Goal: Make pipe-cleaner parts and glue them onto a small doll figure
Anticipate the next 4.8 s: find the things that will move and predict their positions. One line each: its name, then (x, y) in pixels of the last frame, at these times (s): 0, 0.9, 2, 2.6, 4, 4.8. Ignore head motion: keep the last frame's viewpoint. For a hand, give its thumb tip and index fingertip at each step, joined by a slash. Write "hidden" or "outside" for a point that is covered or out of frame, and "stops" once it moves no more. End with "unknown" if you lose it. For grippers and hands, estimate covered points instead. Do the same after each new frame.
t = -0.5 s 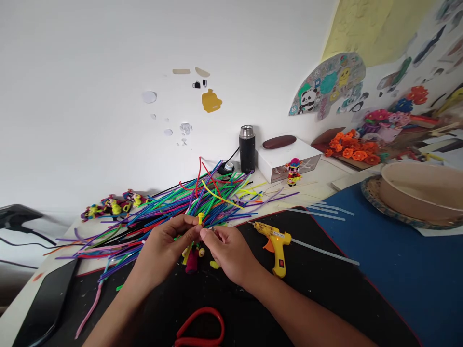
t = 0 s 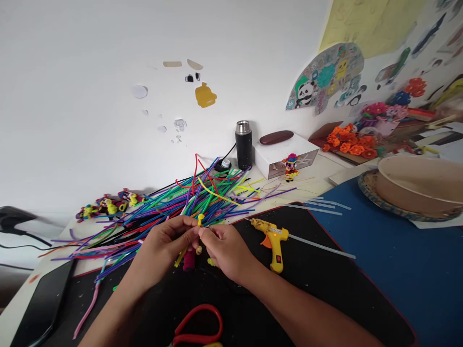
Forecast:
small coiled yellow pipe-cleaner piece: (200, 221) (198, 225) (201, 227) (202, 225) (192, 223) (189, 224)
left hand: (205, 227)/(200, 233) (200, 232)/(198, 238) (201, 232)/(199, 238) (197, 232)/(197, 233) (191, 229)/(190, 237) (189, 228)/(178, 244)

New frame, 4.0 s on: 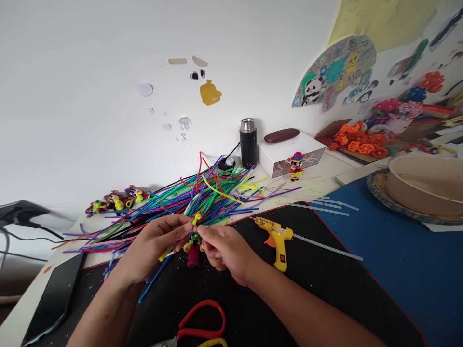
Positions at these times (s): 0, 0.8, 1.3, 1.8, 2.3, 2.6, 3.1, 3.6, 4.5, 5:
small coiled yellow pipe-cleaner piece: (196, 220) (194, 221) (201, 229) (204, 234) (203, 222) (203, 224) (207, 227) (205, 222) (165, 211) (141, 211)
slim pink rectangular case: hidden (213, 223) (218, 217) (222, 216) (222, 213) (220, 216) (222, 213) (221, 214) (199, 241) (161, 304)
left hand: (195, 226)/(194, 234) (194, 225)/(183, 241) (204, 230)/(196, 246) (213, 246)/(209, 248) (206, 228)/(200, 250) (209, 229)/(201, 252) (211, 233)/(206, 258) (211, 228)/(202, 255) (164, 216)/(165, 230) (137, 220)/(143, 234)
right hand: (198, 224)/(210, 247) (202, 220)/(209, 238) (205, 219)/(205, 229) (205, 219)/(217, 230) (210, 212)/(206, 220) (206, 218)/(205, 225) (207, 217)/(211, 225) (208, 215)/(212, 225) (177, 249)/(193, 257) (152, 315)/(162, 304)

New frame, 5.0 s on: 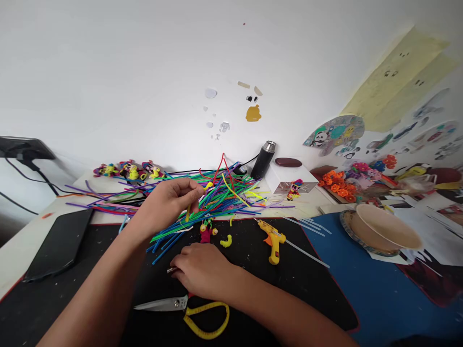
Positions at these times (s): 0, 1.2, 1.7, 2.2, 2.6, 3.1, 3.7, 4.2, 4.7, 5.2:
small coiled yellow pipe-cleaner piece: (209, 186) (206, 187) (205, 185) (219, 197) (223, 203) (225, 214) hidden hidden hidden hidden
scissors with red and yellow handles: (187, 306) (201, 308) (233, 270) (242, 255) (240, 251) (240, 249) (239, 249) (239, 248) (241, 254) (240, 256)
left hand: (210, 191)/(201, 203) (206, 191)/(201, 201) (205, 188)/(200, 199) (218, 200)/(211, 209) (220, 207)/(214, 215) (221, 217)/(217, 224) (222, 219)/(217, 227) (224, 223)/(218, 229) (224, 228)/(221, 235) (224, 226)/(220, 233)
right hand: (170, 275)/(175, 269) (200, 331)/(202, 309) (241, 283)/(221, 275) (258, 255)/(226, 256) (243, 251)/(225, 252) (237, 247)/(225, 250) (236, 247)/(224, 251) (235, 247)/(227, 253) (236, 249)/(233, 264) (233, 256)/(232, 265)

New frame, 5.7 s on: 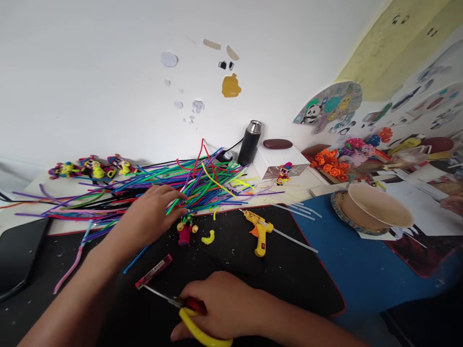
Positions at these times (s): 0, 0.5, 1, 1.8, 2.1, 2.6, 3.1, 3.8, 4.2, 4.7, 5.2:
small coiled yellow pipe-cleaner piece: hidden hidden hidden (197, 198) (206, 203) (210, 208) stops
short yellow pipe-cleaner length: (172, 205) (157, 210) stops
scissors with red and yellow handles: (181, 307) (168, 306) (177, 303) stops
left hand: (186, 209)/(187, 202) (208, 209)/(215, 212) (215, 206)/(214, 208) (201, 197)/(196, 209) (211, 201)/(201, 216) (214, 206)/(207, 220) (216, 208)/(209, 218) (214, 207)/(207, 220) (213, 207)/(207, 219) (213, 210)/(207, 218) (215, 212)/(209, 218)
right hand: (168, 345)/(187, 317) (173, 313)/(176, 302) (179, 286)/(177, 283) (214, 206)/(209, 210) (216, 208)/(210, 209) (212, 211)/(210, 213) stops

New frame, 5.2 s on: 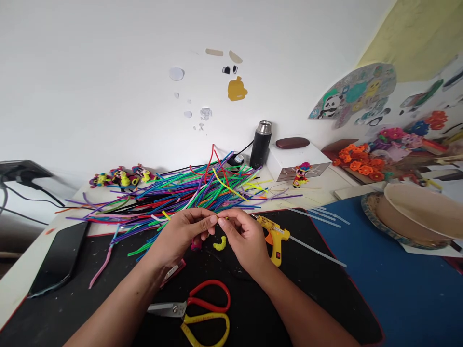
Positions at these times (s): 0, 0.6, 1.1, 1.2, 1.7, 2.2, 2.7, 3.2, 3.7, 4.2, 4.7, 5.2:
small coiled yellow pipe-cleaner piece: (218, 219) (214, 217) (211, 216) (214, 216) (271, 261) (261, 262) (252, 263) (247, 268) (185, 193) (205, 193) stops
yellow hot glue gun: (276, 235) (276, 235) (276, 235) (276, 235) (276, 235) (276, 228) (250, 215) (243, 213) (243, 189) (251, 203) (247, 207) (246, 208)
left hand: (222, 219)/(217, 225) (221, 219)/(218, 224) (215, 217)/(214, 217) (216, 219)/(215, 218) (276, 265)/(272, 264) (288, 266)/(287, 277) (247, 263)/(256, 263) (240, 269)/(248, 268) (186, 195)/(187, 195) (209, 195)/(205, 192) (210, 197)/(204, 193) (211, 198)/(206, 194)
right hand: (221, 220)/(218, 220) (220, 220)/(217, 219) (252, 242)/(249, 245) (270, 245)/(266, 247) (286, 248)/(282, 260) (275, 239)/(277, 250) (245, 230)/(239, 227) (234, 227)/(229, 221) (242, 189)/(228, 197) (248, 201)/(234, 218) (240, 207)/(233, 229) (239, 209)/(234, 232)

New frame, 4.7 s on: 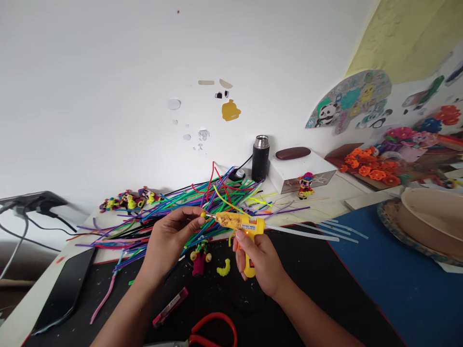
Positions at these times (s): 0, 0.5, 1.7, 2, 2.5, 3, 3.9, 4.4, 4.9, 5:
small coiled yellow pipe-cleaner piece: (203, 215) (203, 216) (203, 216) (202, 216) (203, 216) (203, 216) (202, 216) (210, 221) (219, 236) (220, 238)
yellow hot glue gun: (247, 227) (246, 228) (246, 229) (246, 229) (246, 229) (246, 230) (246, 228) (253, 230) (287, 253) (288, 254)
left hand: (207, 219)/(203, 214) (208, 220)/(204, 215) (206, 220)/(203, 215) (207, 219)/(202, 214) (206, 220)/(203, 215) (205, 219)/(201, 214) (204, 219)/(202, 218) (211, 223)/(213, 223) (219, 241)/(224, 235) (220, 244)/(224, 237)
right hand: (238, 229)/(234, 252) (236, 231)/(235, 256) (235, 230)/(236, 256) (235, 231)/(236, 258) (234, 232)/(235, 258) (235, 232)/(236, 257) (235, 230)/(235, 254) (251, 222)/(241, 240) (282, 245)/(280, 265) (285, 251)/(290, 278)

